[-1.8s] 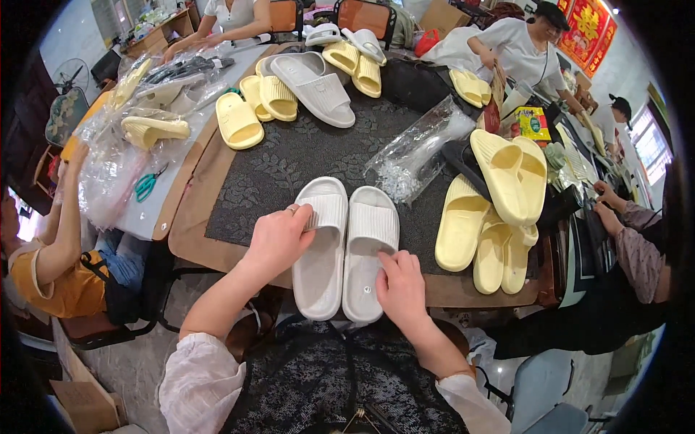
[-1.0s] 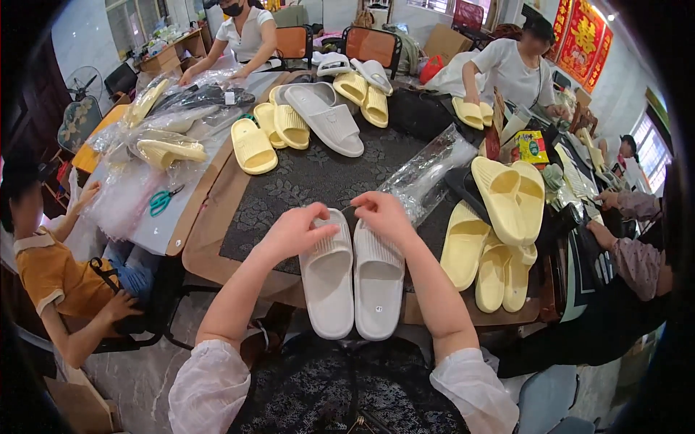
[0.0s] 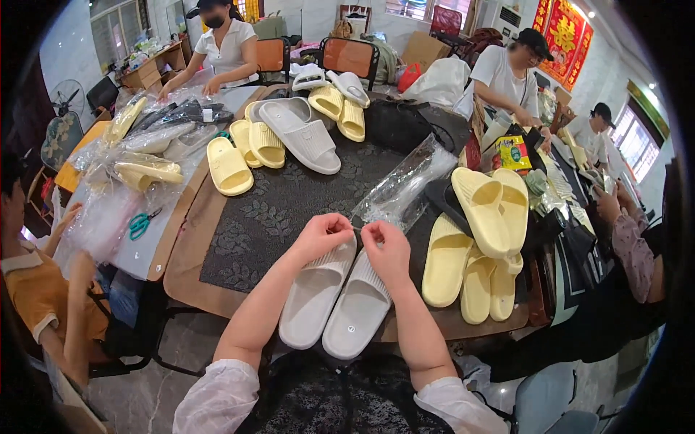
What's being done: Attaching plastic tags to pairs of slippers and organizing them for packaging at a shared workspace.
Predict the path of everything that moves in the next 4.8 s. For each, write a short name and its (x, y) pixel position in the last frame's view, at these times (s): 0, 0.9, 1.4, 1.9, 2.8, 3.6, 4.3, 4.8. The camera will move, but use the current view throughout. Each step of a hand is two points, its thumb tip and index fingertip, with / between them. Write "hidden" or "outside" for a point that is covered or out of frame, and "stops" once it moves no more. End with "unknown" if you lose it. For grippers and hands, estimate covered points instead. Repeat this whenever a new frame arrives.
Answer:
thin clear plastic tag fasteners: (357, 228) (353, 232) (352, 229) (352, 227) (350, 231) (345, 230) (346, 237) (344, 229)
left hand: (350, 234)/(349, 232) (347, 234)/(348, 232) (345, 231)/(346, 229) (345, 231)/(345, 231) (343, 236)/(343, 234) (336, 229)/(336, 229) (341, 242)/(340, 242) (334, 229)/(333, 229)
right hand: (363, 234)/(366, 232) (360, 236)/(361, 234) (362, 234)/(363, 231) (360, 235)/(361, 233) (358, 237)/(360, 235) (357, 238)/(359, 237) (351, 242)/(354, 239) (361, 235)/(363, 233)

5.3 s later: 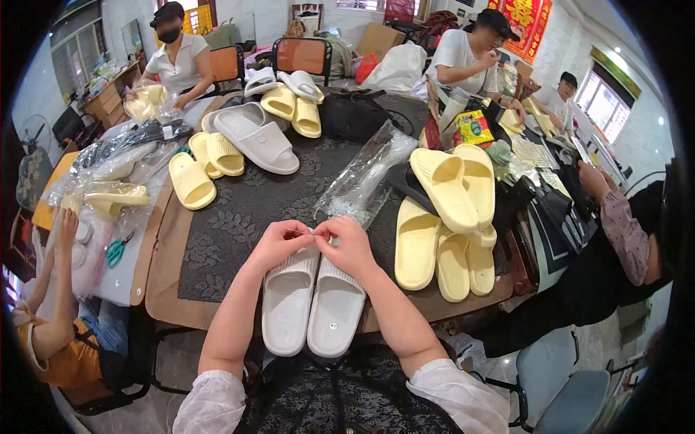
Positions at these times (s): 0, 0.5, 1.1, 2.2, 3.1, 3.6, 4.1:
pair of light grey slippers: (314, 297) (314, 297) (323, 287) (469, 139) (397, 155) stops
pair of light grey slippers: hidden hidden hidden hidden (170, 260) (187, 261) (292, 293)
thin clear plastic tag fasteners: (313, 232) (288, 218) (297, 228) (292, 218) hidden hidden hidden
left hand: (312, 240)/(310, 240) (273, 211)/(275, 216) (284, 223)/(284, 228) (278, 211)/(286, 209) (209, 201)/(193, 179) (162, 265)/(155, 251) (278, 297)/(274, 284)
right hand: (319, 237)/(321, 236) (324, 276)/(334, 271) (320, 300)/(337, 288) (471, 131)/(482, 132) (335, 256)/(333, 253) (301, 287)/(301, 284) (325, 309)/(320, 267)

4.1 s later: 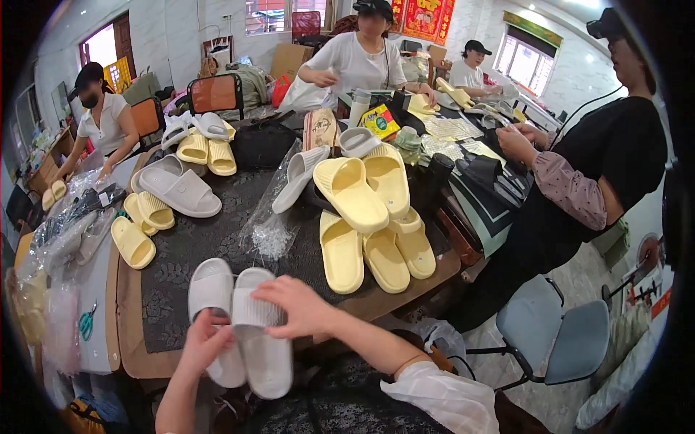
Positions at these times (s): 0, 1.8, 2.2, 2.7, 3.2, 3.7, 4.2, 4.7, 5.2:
pair of light grey slippers: (239, 323) (274, 322) stops
left hand: (229, 330)/(224, 319) (244, 253)/(245, 254) (244, 258)/(245, 258) (245, 257)/(245, 259) (245, 256)/(246, 258) (245, 257)/(245, 257) (252, 263)/(252, 264) (244, 257)/(245, 259) (252, 259)/(253, 260)
right hand: (273, 330)/(256, 294) (258, 257)/(260, 255) (257, 257)/(260, 255) (258, 258)/(260, 256) (257, 259)/(259, 257) (260, 256)/(262, 254) (259, 260)/(262, 258) (260, 256)/(262, 253) (263, 256)/(265, 254)

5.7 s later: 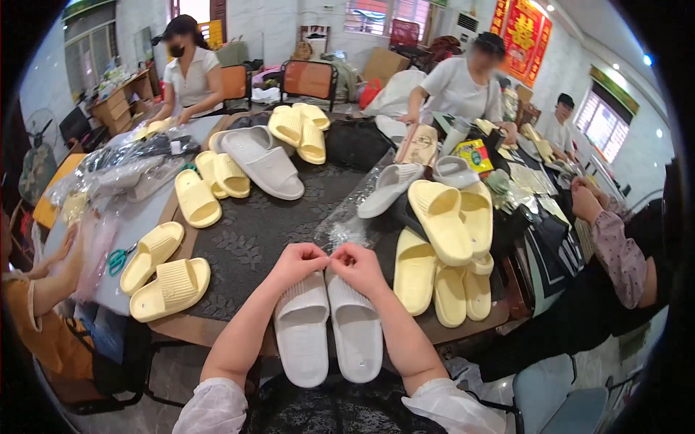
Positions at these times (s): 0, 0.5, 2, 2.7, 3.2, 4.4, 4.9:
pair of light grey slippers: (329, 323) (329, 323) (341, 309) (432, 158) (422, 160) stops
pair of yellow slippers: (164, 276) (164, 276) (204, 280) (326, 313) stops
thin clear plastic tag fasteners: (329, 259) (326, 247) hidden hidden (317, 260) (331, 245) (330, 245)
left hand: (323, 254)/(323, 256) (315, 244)/(315, 247) (191, 269)/(184, 265) (334, 314)/(315, 303) (316, 265)/(304, 261) (327, 247)/(327, 245) (325, 244)/(324, 242)
right hand: (335, 259)/(337, 256) (342, 253)/(345, 246) (350, 320)/(370, 321) (416, 165)/(424, 161) (326, 266)/(329, 260) (338, 249)/(339, 247) (337, 250)/(338, 247)

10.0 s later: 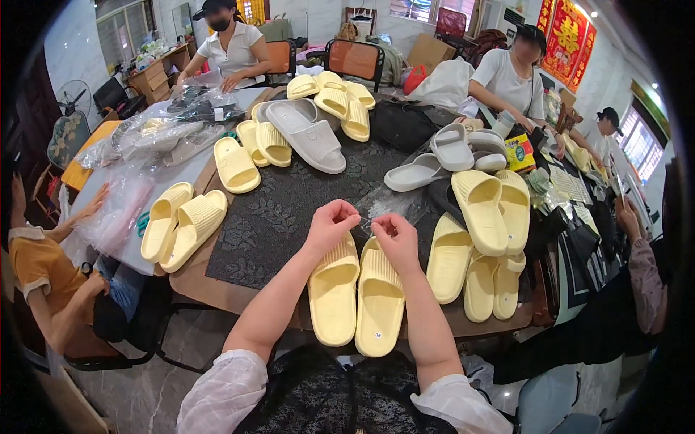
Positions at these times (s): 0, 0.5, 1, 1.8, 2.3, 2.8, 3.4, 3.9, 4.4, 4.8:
pair of yellow slippers: (356, 294) (356, 294) (356, 294) (359, 285) (359, 285) (357, 285) (483, 197) (491, 168) (465, 170) (465, 170)
pair of yellow slippers: (182, 226) (182, 226) (182, 226) (182, 226) (185, 224) (207, 242) (323, 279) (357, 269) (358, 271) (346, 294)
thin clear plastic tag fasteners: (366, 220) (363, 221) (344, 214) (354, 218) hidden hidden hidden hidden (354, 214) (355, 237)
left hand: (359, 218)/(356, 216) (355, 215)/(352, 213) (338, 206)/(339, 206) (351, 217)/(350, 216) (195, 228)/(183, 204) (209, 229)/(202, 214) (330, 266)/(316, 255) (364, 280)/(356, 243) (347, 220)/(340, 218) (349, 245)/(345, 237)
right hand: (374, 227)/(376, 224) (373, 232)/(374, 224) (373, 285)/(378, 283) (350, 283)/(371, 289) (352, 282)/(370, 287) (351, 285)/(369, 290) (490, 201)/(507, 216) (497, 162)/(512, 165) (376, 214)/(385, 209) (363, 239)/(372, 235)

